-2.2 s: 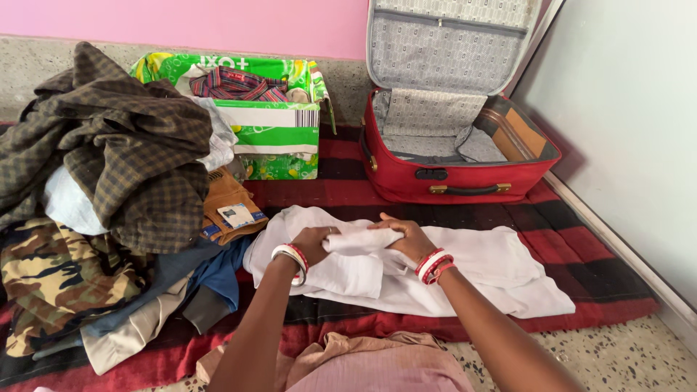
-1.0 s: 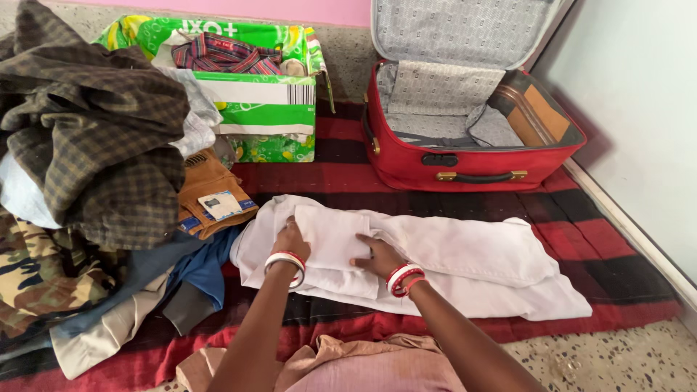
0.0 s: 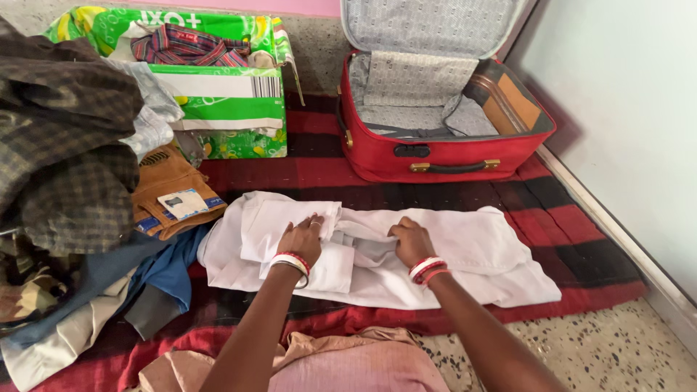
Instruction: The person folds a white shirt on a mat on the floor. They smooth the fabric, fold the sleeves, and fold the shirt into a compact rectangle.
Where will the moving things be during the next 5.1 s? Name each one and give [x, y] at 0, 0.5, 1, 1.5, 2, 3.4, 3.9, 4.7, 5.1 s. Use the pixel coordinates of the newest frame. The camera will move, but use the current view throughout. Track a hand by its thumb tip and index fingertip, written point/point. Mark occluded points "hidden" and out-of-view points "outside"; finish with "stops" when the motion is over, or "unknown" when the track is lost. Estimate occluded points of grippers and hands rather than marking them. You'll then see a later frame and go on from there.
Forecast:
white collared shirt: [374, 256] [378, 254] [377, 247] [372, 244] [365, 254] [346, 246] [328, 249] [337, 242] [338, 245]
left hand: [313, 237]/[319, 221] [357, 267]/[354, 239] [371, 263]/[368, 250] [369, 262]/[372, 250] [406, 272]/[405, 256] [386, 255]/[388, 243] [380, 261]/[372, 241] [388, 260]/[379, 236] [390, 251]/[379, 231]
right hand: [400, 241]/[390, 238] [424, 268]/[425, 250] [441, 263]/[436, 248] [474, 260]/[468, 254] [486, 264]/[480, 256] [444, 239]/[446, 219] [433, 242]/[433, 233] [441, 250]/[443, 229] [401, 229]/[394, 224]

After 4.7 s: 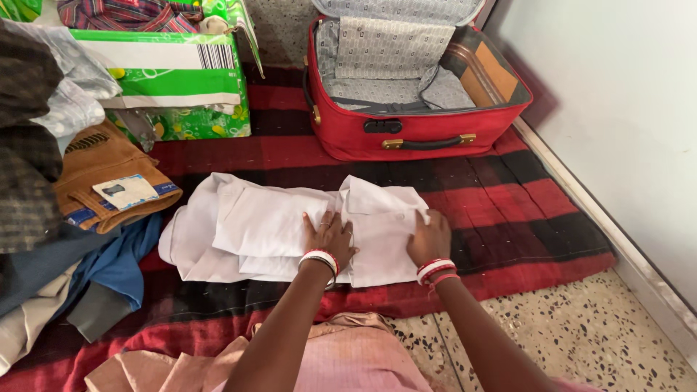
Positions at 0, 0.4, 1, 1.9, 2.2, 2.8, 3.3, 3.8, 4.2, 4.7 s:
white collared shirt: [303, 231] [304, 233] [302, 233] [302, 235] [303, 234] [307, 243] [311, 235] [344, 234] [364, 224] [386, 234]
left hand: [356, 248]/[347, 223] [359, 238]/[348, 217] [355, 237]/[350, 231] [349, 216]/[344, 208] [336, 241]/[329, 226] [259, 234]/[245, 213] [239, 235]/[216, 237] [310, 218]/[315, 204] [421, 239]/[426, 224] [389, 240]/[392, 225]
right hand: [413, 234]/[415, 212] [371, 214]/[363, 209] [369, 211]/[367, 206] [370, 215]/[370, 206] [354, 243]/[356, 224] [283, 248]/[283, 218] [277, 256]/[272, 231] [328, 202]/[315, 208] [417, 209]/[407, 208] [439, 227]/[447, 228]

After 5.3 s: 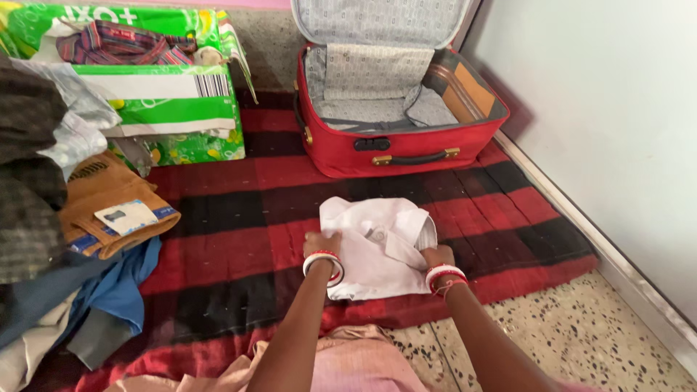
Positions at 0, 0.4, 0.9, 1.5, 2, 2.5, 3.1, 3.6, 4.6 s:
white collared shirt: [376, 248] [355, 247] [330, 238] [334, 244] [336, 243] [338, 248] [337, 251] [332, 244] [329, 243]
left hand: [338, 233]/[315, 239] [318, 248]/[314, 254] [290, 237]/[254, 232] [291, 251]/[286, 246] [298, 242]/[286, 235] [305, 227]/[288, 225] [313, 230]/[298, 234] [284, 237]/[272, 236] [335, 246]/[317, 223]
right hand: [425, 251]/[425, 253] [398, 220]/[402, 210] [379, 232]/[385, 225] [361, 253]/[366, 237] [382, 230]/[384, 219] [380, 223]/[388, 225] [377, 224]/[380, 221] [375, 216]/[377, 205] [347, 214]/[343, 208]

